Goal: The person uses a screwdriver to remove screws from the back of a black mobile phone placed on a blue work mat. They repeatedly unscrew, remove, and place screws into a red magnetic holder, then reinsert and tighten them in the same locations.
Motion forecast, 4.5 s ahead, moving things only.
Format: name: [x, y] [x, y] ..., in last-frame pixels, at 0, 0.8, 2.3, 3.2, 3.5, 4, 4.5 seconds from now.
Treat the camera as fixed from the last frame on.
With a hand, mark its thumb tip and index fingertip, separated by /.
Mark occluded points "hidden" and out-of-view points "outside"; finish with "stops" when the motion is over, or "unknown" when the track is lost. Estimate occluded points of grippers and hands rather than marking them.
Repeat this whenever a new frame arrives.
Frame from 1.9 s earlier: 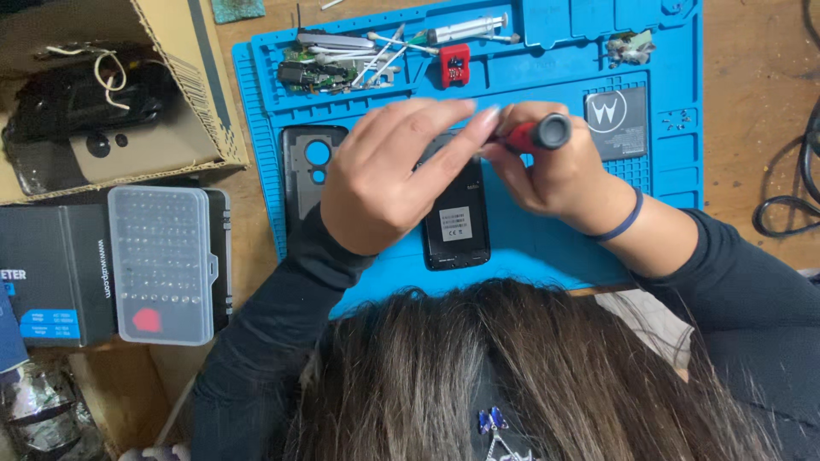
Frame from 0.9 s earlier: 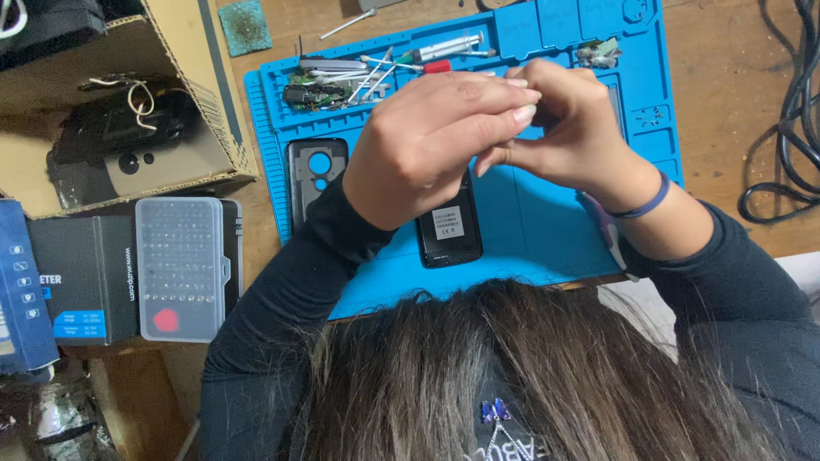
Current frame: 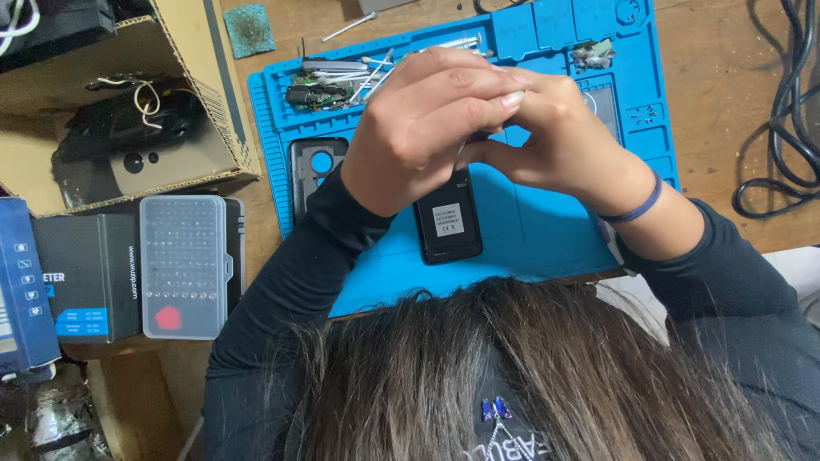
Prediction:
red and black screwdriver: [482, 136] [466, 133] [468, 156] [473, 147] hidden hidden hidden
left hand: [498, 124]/[515, 104] [479, 107]/[492, 101] [504, 113]/[511, 116] [498, 118]/[507, 117] [496, 122]/[510, 115] [508, 146]/[517, 132] [507, 137]/[516, 135]
right hand: [453, 150]/[465, 113] [466, 125]/[463, 120] [469, 181]/[475, 111] [473, 152]/[477, 139] [453, 146]/[479, 107] [459, 156]/[530, 116] [471, 162]/[498, 119]

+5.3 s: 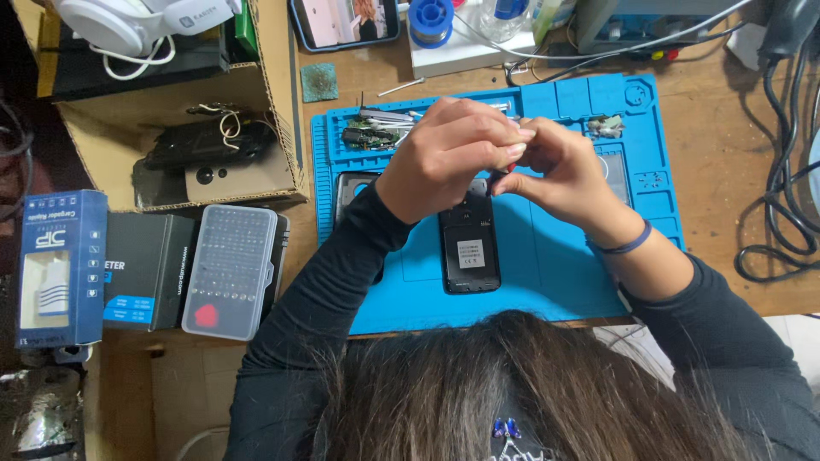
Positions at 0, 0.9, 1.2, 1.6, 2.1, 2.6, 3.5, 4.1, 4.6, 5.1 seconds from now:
red and black screwdriver: [502, 169] [620, 113] [604, 113] [601, 119] [600, 122] stops
left hand: [518, 156]/[523, 159] [471, 137]/[457, 128] [466, 141]/[462, 132] [462, 163]/[476, 150] [468, 152]/[473, 145] [471, 148]/[472, 147] [472, 143]/[472, 139] [469, 147]/[476, 139] [476, 141]/[470, 138] [464, 111]/[460, 119]
right hand: [485, 191]/[504, 156] [598, 100]/[597, 116] [572, 113]/[575, 125] [568, 118]/[571, 132] [562, 122]/[568, 134] [559, 124]/[565, 135] [555, 129]/[560, 138] stops

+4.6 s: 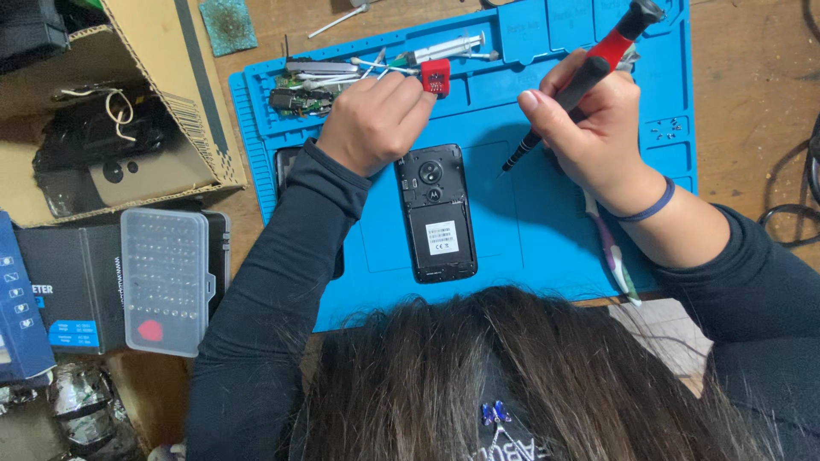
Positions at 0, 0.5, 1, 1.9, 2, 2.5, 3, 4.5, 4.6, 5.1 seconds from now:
red and black screwdriver: [584, 79] [589, 81] [590, 102] [605, 200] [606, 204] [596, 203] [591, 200] [547, 121] [546, 122] [496, 102]
left hand: [438, 96]/[428, 96] [395, 89]/[395, 95] [358, 124]/[369, 156] [437, 174]/[410, 131] [438, 178]/[412, 140] [445, 182]/[409, 146] [442, 184]/[421, 147] [415, 148]/[404, 130] [415, 147]/[404, 132] [460, 138]/[480, 100]
right hand: [529, 98]/[538, 103] [535, 94]/[544, 102] [544, 104]/[546, 112] [581, 218]/[570, 181] [575, 222]/[564, 188] [560, 219]/[554, 188] [544, 214]/[536, 188] [498, 131]/[505, 122] [495, 131]/[503, 122] [460, 145]/[479, 110]

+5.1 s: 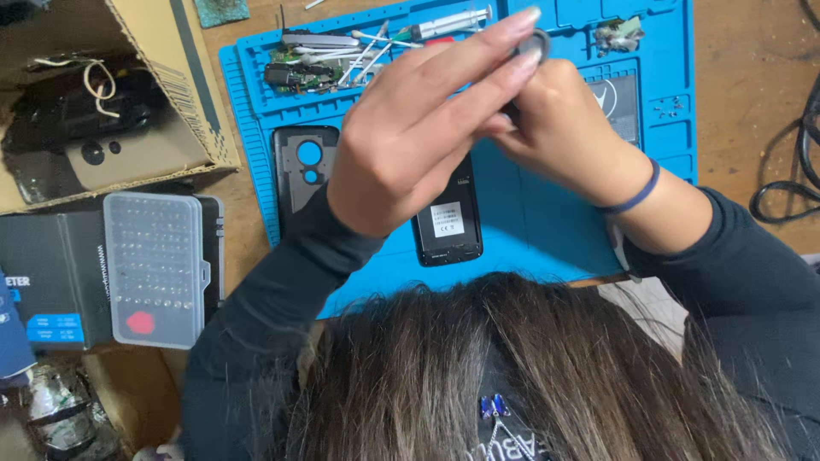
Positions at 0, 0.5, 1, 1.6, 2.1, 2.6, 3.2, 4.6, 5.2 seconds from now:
red and black screwdriver: [523, 70] [504, 89] [475, 90] [487, 93] [497, 95] [493, 88] [516, 85] [557, 25] [585, 17]
left hand: [494, 103]/[523, 58] [485, 91]/[512, 79] [468, 61]/[480, 62] [497, 100]/[493, 95] [479, 93]/[499, 101] [494, 78]/[503, 81] [498, 80]/[517, 85] [452, 23]/[437, 11] [431, 90]/[445, 77]
right hand: [478, 120]/[493, 86] [473, 142]/[524, 68] [470, 123]/[454, 81] [456, 134]/[497, 68] [481, 131]/[474, 98] [457, 126]/[506, 73] [481, 95]/[491, 110] [518, 51]/[549, 10] [543, 46]/outside

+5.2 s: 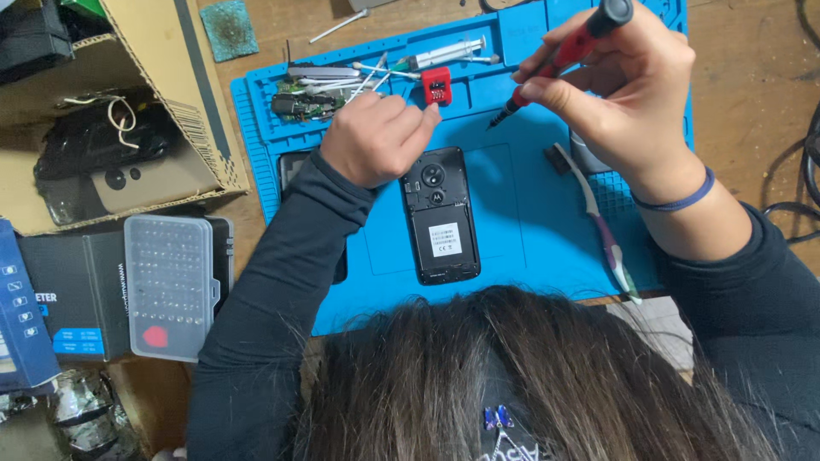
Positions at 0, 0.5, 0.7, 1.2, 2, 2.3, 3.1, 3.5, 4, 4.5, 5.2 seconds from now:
red and black screwdriver: [561, 59] [559, 68] [560, 67] [555, 71] [555, 76] [554, 77] [550, 81] [551, 80] [545, 88] [564, 127] [591, 159]
left hand: [427, 116]/[439, 106] [437, 105]/[445, 99] [442, 108]/[444, 103] [435, 111]/[445, 105] [438, 110]/[438, 102] [424, 106]/[436, 100] [436, 104]/[437, 96] [439, 101]/[429, 91] [364, 76]/[390, 89] [425, 171]/[429, 168] [441, 201]/[434, 172]
right hand: [523, 85]/[550, 42] [513, 90]/[543, 64] [510, 92]/[539, 63] [508, 100]/[539, 72] [509, 107]/[536, 75] [511, 108]/[538, 72] [507, 113]/[534, 74] [509, 109]/[535, 72] [504, 118]/[529, 87] [522, 145]/[555, 106] [599, 170]/[637, 120]

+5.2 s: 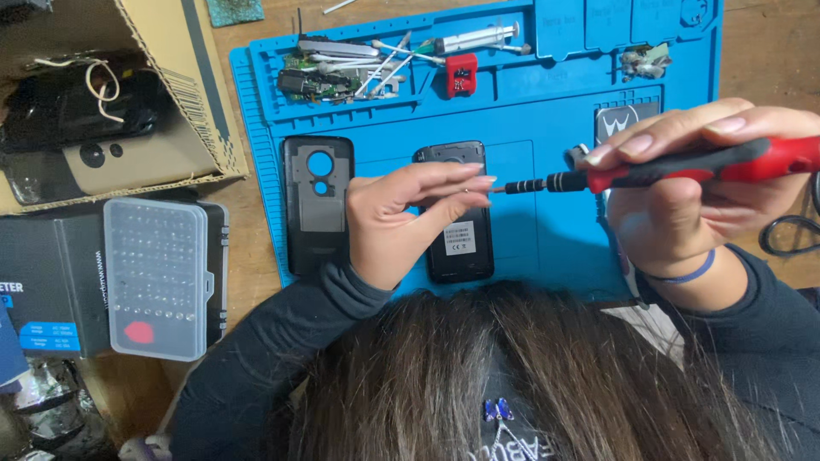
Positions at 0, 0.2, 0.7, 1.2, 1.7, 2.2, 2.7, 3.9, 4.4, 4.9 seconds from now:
red and black screwdriver: [666, 172] [665, 171] [658, 194] [658, 242] [659, 234] [665, 221] [666, 209] [669, 197] [673, 198] [582, 170]
left hand: [480, 202]/[475, 170] [475, 200]/[479, 156] [456, 199]/[464, 155] [477, 223]/[482, 189] [477, 227]/[484, 190] [493, 220]/[482, 166] [474, 205]/[473, 196] [473, 209]/[475, 203] [476, 210]/[477, 197] [384, 117]/[386, 107]
right hand: [675, 185]/[727, 134] [677, 181]/[716, 135] [657, 213]/[704, 172] [656, 277]/[639, 225] [661, 267]/[694, 211] [693, 253]/[770, 200] [702, 236]/[786, 197] [694, 219]/[710, 171] [700, 219]/[716, 171] [545, 189]/[537, 152]

